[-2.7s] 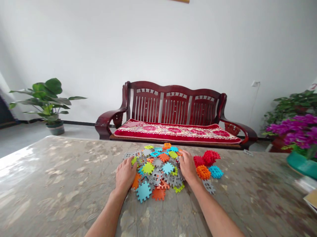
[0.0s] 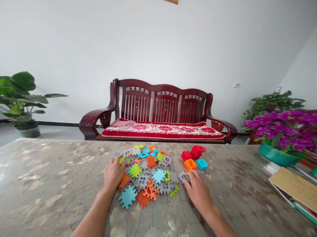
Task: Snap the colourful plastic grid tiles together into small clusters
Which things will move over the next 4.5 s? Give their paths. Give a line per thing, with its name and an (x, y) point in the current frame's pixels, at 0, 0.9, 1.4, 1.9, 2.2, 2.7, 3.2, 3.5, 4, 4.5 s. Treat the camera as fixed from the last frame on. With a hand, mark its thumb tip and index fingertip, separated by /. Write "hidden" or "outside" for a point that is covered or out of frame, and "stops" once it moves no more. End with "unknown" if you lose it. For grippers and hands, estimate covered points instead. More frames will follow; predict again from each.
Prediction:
grey lattice tile: (184, 177) (178, 167) (176, 162) (176, 159) (176, 158) (168, 158) (168, 157) (176, 155) stops
right hand: (186, 180)/(185, 179) (184, 176)/(177, 168) (181, 173)/(175, 165) (180, 171)/(174, 164) (181, 170)/(174, 161) (169, 161)/(167, 154) (171, 161)/(168, 149) (181, 158)/(177, 145) (178, 158)/(172, 150) (171, 166)/(168, 162)

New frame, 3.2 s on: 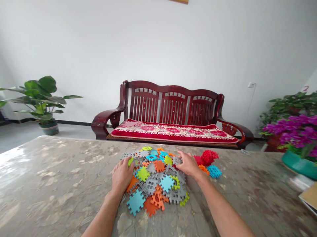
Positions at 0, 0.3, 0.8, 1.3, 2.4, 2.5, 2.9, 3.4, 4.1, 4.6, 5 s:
grey lattice tile: (177, 161) (186, 159) stops
grey lattice tile: (151, 186) (151, 186) (151, 186) (151, 186) (151, 186) (151, 186) (151, 186) (152, 184) (168, 169) stops
right hand: (180, 165)/(177, 152) (191, 162)/(186, 149) (188, 163)/(181, 154) (181, 171)/(177, 167) (166, 179)/(165, 175) (161, 180)/(162, 178) (156, 182)/(158, 183) (153, 189)/(156, 182) (178, 172)/(172, 168) (171, 172)/(168, 162) (168, 171)/(167, 162)

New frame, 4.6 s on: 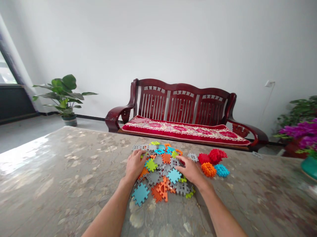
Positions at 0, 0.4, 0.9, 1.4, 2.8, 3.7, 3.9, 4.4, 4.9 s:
grey lattice tile: (175, 163) (174, 162) (176, 165) (176, 166) (192, 156) hidden hidden hidden (193, 156)
grey lattice tile: hidden hidden hidden hidden (181, 168) (180, 162) (181, 159) (182, 162) (185, 162)
right hand: (177, 166)/(175, 157) (175, 165)/(174, 157) (181, 161)/(178, 153) (175, 170)/(173, 162) (194, 159)/(190, 152) (184, 159)/(179, 156) (186, 157)/(181, 155) (186, 161)/(182, 155) (182, 166)/(180, 157)

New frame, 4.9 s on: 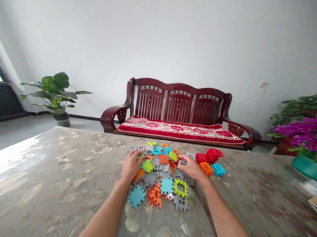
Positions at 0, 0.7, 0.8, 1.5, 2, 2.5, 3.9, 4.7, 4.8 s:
grey lattice tile: (182, 162) (184, 160) (187, 156) (189, 156) stops
right hand: (179, 166)/(178, 158) (183, 167)/(180, 154) (186, 161)/(185, 149) (193, 160)/(187, 149) (190, 184)/(182, 166) (187, 180)/(181, 168) (183, 173)/(175, 168) (188, 169)/(182, 166) (187, 170)/(179, 168)

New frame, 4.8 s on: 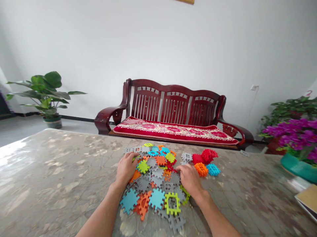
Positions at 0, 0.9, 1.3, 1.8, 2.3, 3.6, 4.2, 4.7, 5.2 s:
solid grey tile: (175, 178) (175, 177) (178, 166) (177, 169) (175, 172) hidden hidden hidden hidden
right hand: (183, 171)/(175, 170) (180, 174)/(174, 169) (183, 168)/(179, 167) (187, 169)/(181, 163) (182, 171)/(181, 165) (160, 178)/(158, 172) (154, 184)/(151, 177) (157, 179)/(157, 181) (157, 180)/(157, 182)

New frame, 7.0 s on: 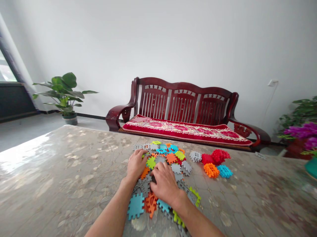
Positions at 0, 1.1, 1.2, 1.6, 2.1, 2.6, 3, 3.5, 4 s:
grey lattice tile: hidden (172, 165) (172, 164) (172, 164) (173, 168) (171, 169) (176, 164) (199, 150) (196, 154)
right hand: (153, 182)/(152, 177) (179, 163)/(178, 164) (178, 167)/(173, 161) (176, 167)/(171, 158) (171, 169)/(171, 160) (175, 174)/(170, 166) (177, 168)/(174, 159) (200, 154)/(198, 146) (200, 157)/(196, 148)

